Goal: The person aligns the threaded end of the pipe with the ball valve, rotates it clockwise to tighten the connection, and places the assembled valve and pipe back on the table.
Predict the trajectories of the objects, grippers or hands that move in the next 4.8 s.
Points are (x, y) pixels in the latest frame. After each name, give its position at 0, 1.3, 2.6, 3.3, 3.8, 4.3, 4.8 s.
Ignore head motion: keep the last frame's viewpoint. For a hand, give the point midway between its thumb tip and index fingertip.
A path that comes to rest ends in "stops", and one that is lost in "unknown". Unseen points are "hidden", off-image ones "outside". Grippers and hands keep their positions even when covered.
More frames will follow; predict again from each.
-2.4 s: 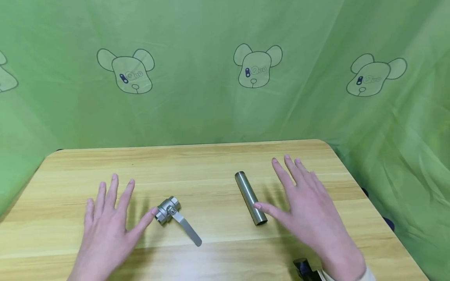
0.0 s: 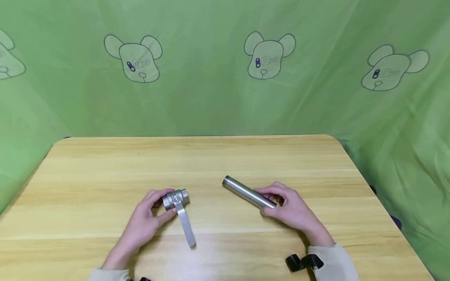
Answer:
steel ball valve with lever handle: (177, 201) (181, 199) (187, 202) (188, 203) (186, 201) stops
threaded steel pipe: (250, 194) (243, 191) (231, 196) (232, 195) (230, 196) (226, 198) (227, 199)
left hand: (187, 198) (188, 199) (195, 201) (196, 203) (195, 201) (191, 197) (192, 197)
right hand: (267, 201) (270, 191) (259, 190) (261, 189) (257, 187) (253, 190) (255, 192)

